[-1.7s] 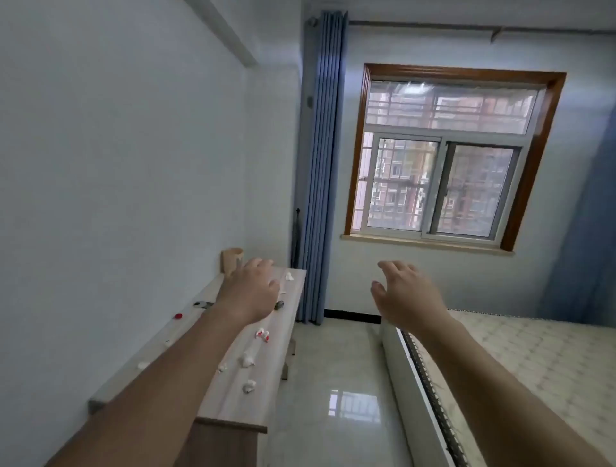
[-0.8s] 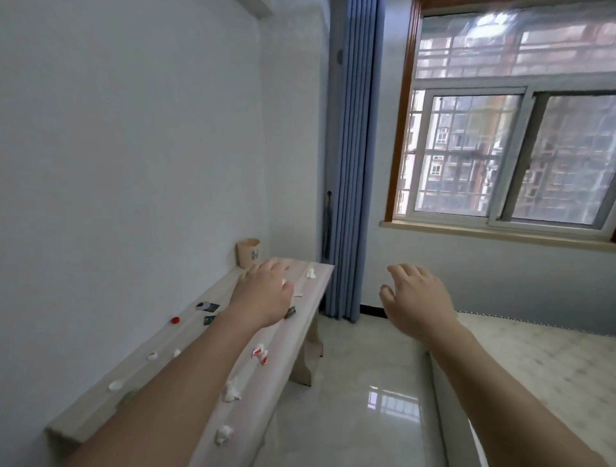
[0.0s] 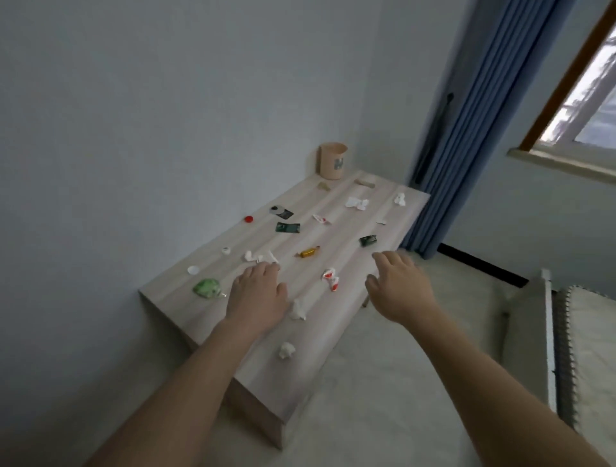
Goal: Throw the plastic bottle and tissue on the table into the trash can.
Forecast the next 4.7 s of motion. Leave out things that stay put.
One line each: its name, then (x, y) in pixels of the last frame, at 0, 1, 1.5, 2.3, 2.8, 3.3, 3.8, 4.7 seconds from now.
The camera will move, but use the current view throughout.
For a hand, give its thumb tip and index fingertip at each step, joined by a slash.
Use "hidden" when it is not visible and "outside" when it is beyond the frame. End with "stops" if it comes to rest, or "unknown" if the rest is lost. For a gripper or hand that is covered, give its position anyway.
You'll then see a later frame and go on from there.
white tissue wad: (298, 311) (298, 311) (294, 322) (279, 288) hidden hidden hidden hidden
long crumpled white tissue: (258, 257) (258, 257) (258, 257) (258, 257) (258, 257) (245, 258) (245, 264) (224, 251)
left hand: (281, 281)/(278, 266) (291, 339)/(283, 336) (277, 346)/(275, 344) (239, 308)/(237, 312) (220, 288)/(206, 286) (220, 283)/(205, 282) (211, 284)/(204, 284) (193, 275)/(186, 266)
right hand: (371, 272)/(375, 256) (300, 304)/(293, 293) (296, 324)/(293, 320) (272, 288)/(274, 284) (255, 260)/(263, 250) (250, 263)/(253, 255) (251, 265)/(257, 267) (227, 253)/(223, 240)

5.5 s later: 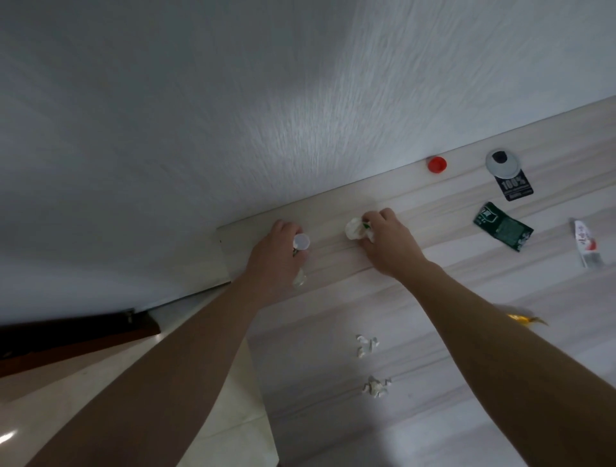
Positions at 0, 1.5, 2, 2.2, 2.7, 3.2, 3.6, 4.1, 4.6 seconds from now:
crushed green plastic bottle: (299, 276) outside outside outside outside outside hidden hidden hidden
long crumpled white tissue: (356, 229) outside outside outside outside outside outside outside outside
plain white bottle cap: (301, 242) outside outside outside outside outside outside outside outside
white and green bottle cap: (367, 225) outside hidden hidden hidden outside outside outside outside
left hand: (305, 251)/(301, 238) outside unknown
right hand: (360, 237)/(363, 220) outside unknown

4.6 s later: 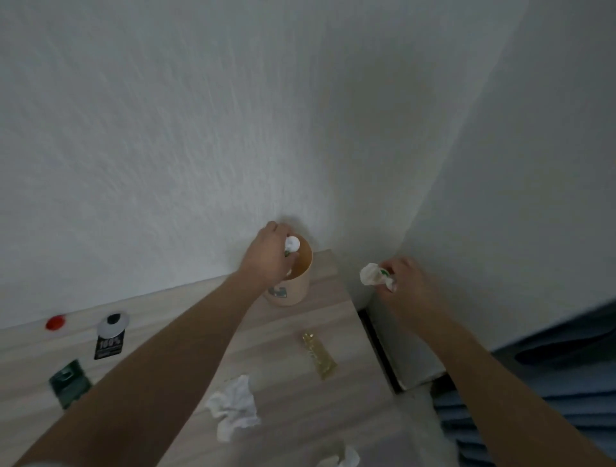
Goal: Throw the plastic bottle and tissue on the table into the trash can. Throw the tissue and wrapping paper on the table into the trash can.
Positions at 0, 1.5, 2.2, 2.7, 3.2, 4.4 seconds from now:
long crumpled white tissue: (372, 274) (295, 248) (280, 270) stops
left hand: (297, 253)/(290, 238) (184, 266)/(176, 243) (187, 265)/(175, 244) (186, 268)/(174, 245) (172, 327)/(165, 298) outside
right hand: (379, 283)/(383, 271) (294, 257)/(301, 249) (270, 250)/(279, 218) (281, 243)/(290, 223) (286, 299)/(300, 273) outside/(330, 434)

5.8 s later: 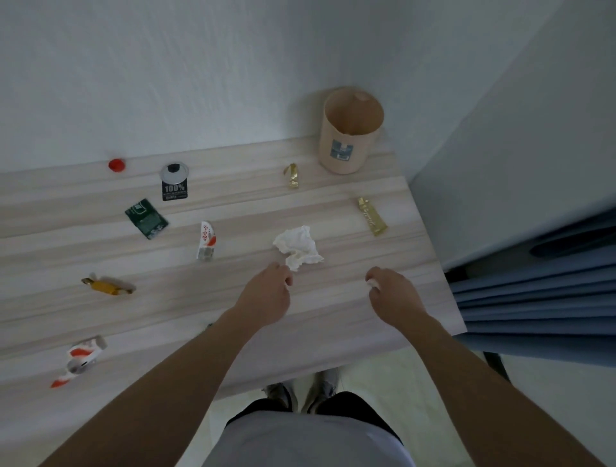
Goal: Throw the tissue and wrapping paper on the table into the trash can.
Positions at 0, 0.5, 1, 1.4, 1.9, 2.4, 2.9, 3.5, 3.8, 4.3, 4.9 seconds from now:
twisted white tissue: (372, 283) (378, 246) (382, 221) (373, 214) (370, 215) (366, 200) (326, 199) (294, 181) (293, 177) (291, 181) (302, 184)
large crumpled white tissue: (298, 246) (298, 246) (306, 245) (305, 238) (304, 236) (291, 232) (240, 242) (217, 245) (220, 239) (228, 232) (236, 223)
small gold wrapper: (292, 175) (292, 175) (292, 175) (292, 175) (292, 175) (292, 175) (292, 175) (292, 175) (290, 174) (287, 189) (294, 189)
left hand: (280, 285)/(289, 285) (289, 256)/(291, 244) (307, 261)/(295, 233) (302, 237)/(297, 233) (302, 233)/(299, 229) (297, 223)/(289, 227) (235, 241)/(234, 225) (217, 238)/(204, 224) (213, 231)/(212, 226) (218, 224)/(220, 217) (229, 213)/(228, 212)
right hand: (376, 286)/(367, 281) (377, 249)/(375, 250) (373, 226)/(377, 206) (365, 220)/(366, 201) (363, 217)/(366, 221) (365, 208)/(368, 209) (315, 208)/(316, 193) (284, 193)/(291, 164) (284, 189)/(288, 170) (284, 189)/(291, 189) (291, 190)/(300, 193)

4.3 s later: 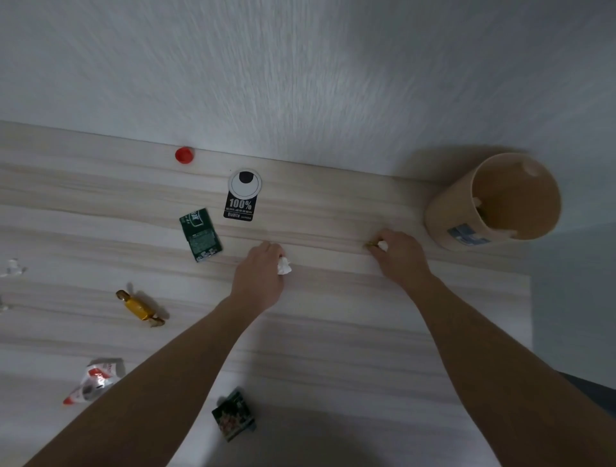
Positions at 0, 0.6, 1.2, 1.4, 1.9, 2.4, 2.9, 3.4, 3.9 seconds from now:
twisted white tissue: (383, 246) (399, 271) (499, 328) (561, 338) outside outside outside outside (567, 205)
large crumpled white tissue: (284, 266) (298, 270) (363, 279) (405, 266) (502, 213) (524, 180) (491, 213) stops
small gold wrapper: (372, 246) (387, 270) (490, 322) (552, 332) hidden hidden hidden outside (554, 199)
left hand: (277, 271)/(282, 263) (296, 278)/(296, 279) (372, 302)/(372, 308) (426, 292)/(421, 298) (553, 242)/(555, 243) (580, 207)/(580, 181) (569, 203)/(573, 140) (526, 187)/(523, 136) (440, 171)/(430, 124)
right hand: (369, 247)/(376, 249) (383, 272)/(393, 278) (485, 331)/(496, 341) (549, 341)/(561, 352) outside outside outside outside (550, 206)/(559, 210)

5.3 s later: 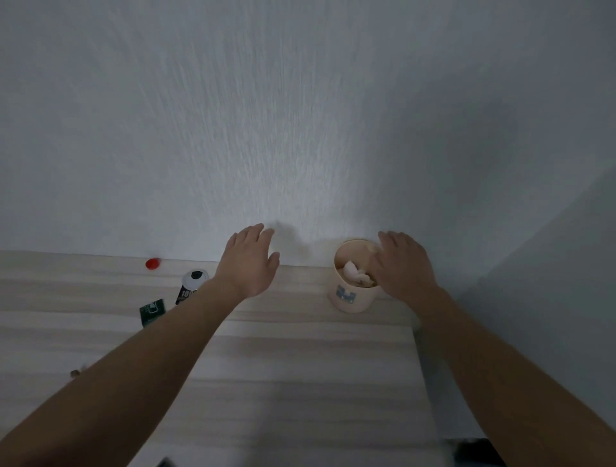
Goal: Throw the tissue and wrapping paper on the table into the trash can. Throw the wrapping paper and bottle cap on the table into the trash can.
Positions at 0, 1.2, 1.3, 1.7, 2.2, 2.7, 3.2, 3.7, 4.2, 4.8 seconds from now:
crumpled red and white wrapper: (26, 463) (26, 463) (26, 463) (26, 463) (26, 463) (26, 463) (36, 460) outside (22, 436) (32, 410)
crumpled dark green wrapper: outside outside outside outside outside outside outside outside (119, 465) (135, 417)
left hand: (276, 251)/(270, 227) (125, 371)/(147, 329) (120, 392)/(139, 349) outside/(49, 426) outside outside/(15, 442) outside/(35, 456) (23, 462)/(16, 463) (14, 436)/(22, 436) (33, 412)/(31, 410)
right hand: (375, 253)/(383, 239) (289, 456)/(323, 411) outside/(323, 442) outside outside outside outside outside (103, 457)/outside (114, 415)/(136, 395)

